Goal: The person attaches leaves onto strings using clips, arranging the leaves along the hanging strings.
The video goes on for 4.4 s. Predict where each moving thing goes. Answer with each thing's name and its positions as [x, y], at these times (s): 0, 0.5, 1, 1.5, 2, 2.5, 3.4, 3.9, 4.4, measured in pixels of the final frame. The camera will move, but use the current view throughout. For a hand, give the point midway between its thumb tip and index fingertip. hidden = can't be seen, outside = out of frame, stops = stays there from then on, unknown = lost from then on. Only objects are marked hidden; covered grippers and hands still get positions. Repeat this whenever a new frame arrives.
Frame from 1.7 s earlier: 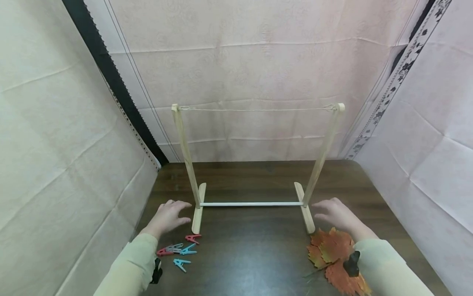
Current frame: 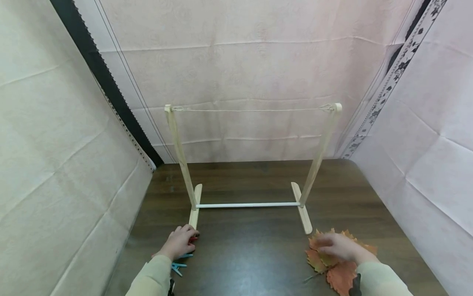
red clothespin: [194, 239] [196, 237] [197, 233] [198, 231] [199, 231] [199, 230] [195, 231] [195, 228] [196, 225]
orange maple leaf: [326, 251] [327, 250] [325, 248] [325, 248] [325, 247] [326, 243] [329, 239] [329, 235] [334, 236]
left hand: [195, 241] [197, 240] [199, 234] [201, 232] [201, 232] [202, 232] [198, 231] [197, 227] [197, 225]
right hand: [314, 247] [318, 245] [324, 237] [325, 235] [322, 248] [327, 234] [321, 251] [321, 245] [313, 254]

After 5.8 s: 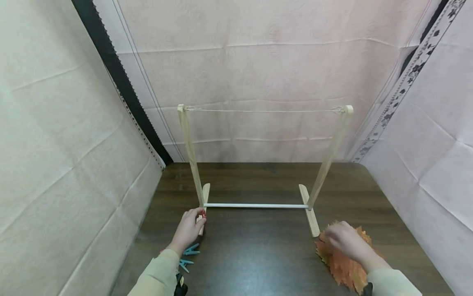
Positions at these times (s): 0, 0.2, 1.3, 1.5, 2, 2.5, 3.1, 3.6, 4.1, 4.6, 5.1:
red clothespin: [202, 214] [204, 211] [213, 190] [214, 185] [209, 171] [202, 152] [197, 128] [190, 109] [184, 92] [196, 95] [199, 102]
orange maple leaf: [344, 255] [344, 255] [316, 228] [310, 224] [301, 219] [291, 215] [284, 204] [274, 196] [258, 187] [239, 179] [224, 173]
left hand: [203, 214] [203, 210] [213, 189] [213, 183] [206, 167] [200, 149] [193, 124] [187, 105] [181, 84] [192, 88] [197, 93]
right hand: [325, 237] [326, 230] [316, 200] [312, 196] [301, 192] [293, 185] [280, 176] [269, 169] [252, 159] [231, 149] [214, 141]

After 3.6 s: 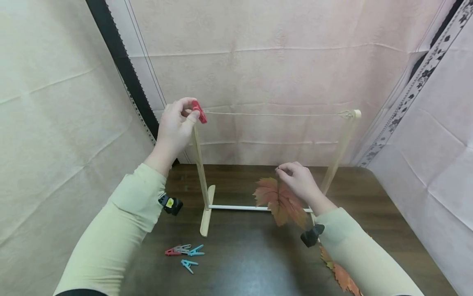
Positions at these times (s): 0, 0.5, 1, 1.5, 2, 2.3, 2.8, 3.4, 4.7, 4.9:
red clothespin: [199, 111] [194, 95] [204, 98] [207, 104] [209, 107] [209, 107] [209, 110] [212, 117] stops
orange maple leaf: [280, 199] [265, 190] [246, 181] [231, 175] [224, 169] [223, 168] [219, 164] [214, 167] stops
left hand: [197, 108] [191, 87] [202, 91] [206, 96] [207, 98] [208, 98] [208, 100] [210, 104] [188, 138] [188, 145]
right hand: [275, 171] [258, 161] [238, 151] [221, 142] [214, 136] [214, 136] [211, 131] [219, 134] [259, 152] [261, 157]

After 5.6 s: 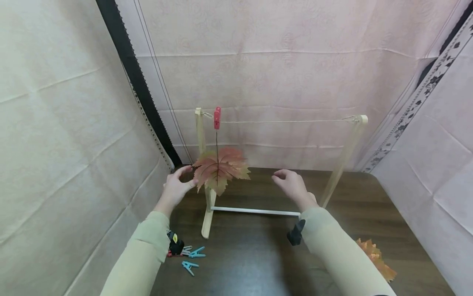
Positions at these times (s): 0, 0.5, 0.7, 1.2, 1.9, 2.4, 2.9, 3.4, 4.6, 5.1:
blue clothespin: [197, 253] [197, 253] [197, 253] [197, 253] [197, 253] [199, 250] [199, 249] [203, 242] [202, 231] [199, 229]
left hand: [193, 172] [194, 196] [197, 206] [201, 229] [205, 244] [206, 248] [204, 252] [205, 243] [203, 230] [200, 229]
right hand: [271, 175] [273, 189] [276, 192] [282, 199] [290, 203] [295, 207] [305, 215] [316, 228] [323, 263] [326, 269]

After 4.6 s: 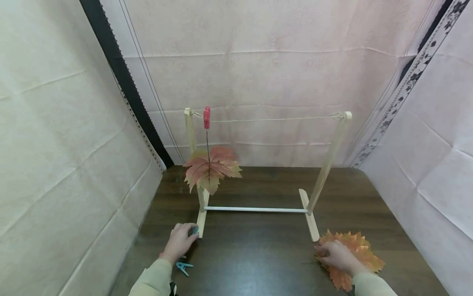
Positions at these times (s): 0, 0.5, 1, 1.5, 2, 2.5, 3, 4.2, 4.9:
blue clothespin: [195, 230] [192, 229] [185, 222] [179, 214] [172, 204] [164, 192] [160, 174] [156, 134] [164, 112]
orange maple leaf: [347, 252] [347, 252] [344, 256] [345, 250] [338, 231] [324, 220] [312, 211] [289, 194] [278, 189]
left hand: [197, 230] [193, 229] [186, 222] [179, 213] [171, 199] [161, 186] [156, 167] [151, 127] [158, 104]
right hand: [315, 257] [317, 262] [318, 249] [327, 226] [328, 208] [317, 194] [307, 184] [288, 168] [278, 161]

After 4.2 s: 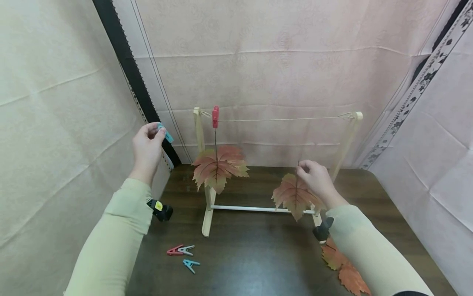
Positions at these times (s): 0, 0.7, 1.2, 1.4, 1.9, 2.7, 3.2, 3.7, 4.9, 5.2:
blue clothespin: [166, 133] [173, 112] [185, 97] [196, 96] [226, 99] [239, 111] [237, 111] [237, 114] [238, 119] [238, 119]
orange maple leaf: [296, 195] [286, 189] [280, 186] [276, 185] [264, 181] [250, 174] [245, 172] [243, 171] [239, 168] [239, 168]
left hand: [161, 126] [168, 104] [180, 89] [191, 88] [224, 92] [238, 102] [236, 102] [237, 106] [220, 102] [206, 102]
right hand: [296, 168] [286, 161] [278, 158] [273, 157] [260, 152] [244, 143] [239, 141] [237, 137] [262, 147] [267, 151]

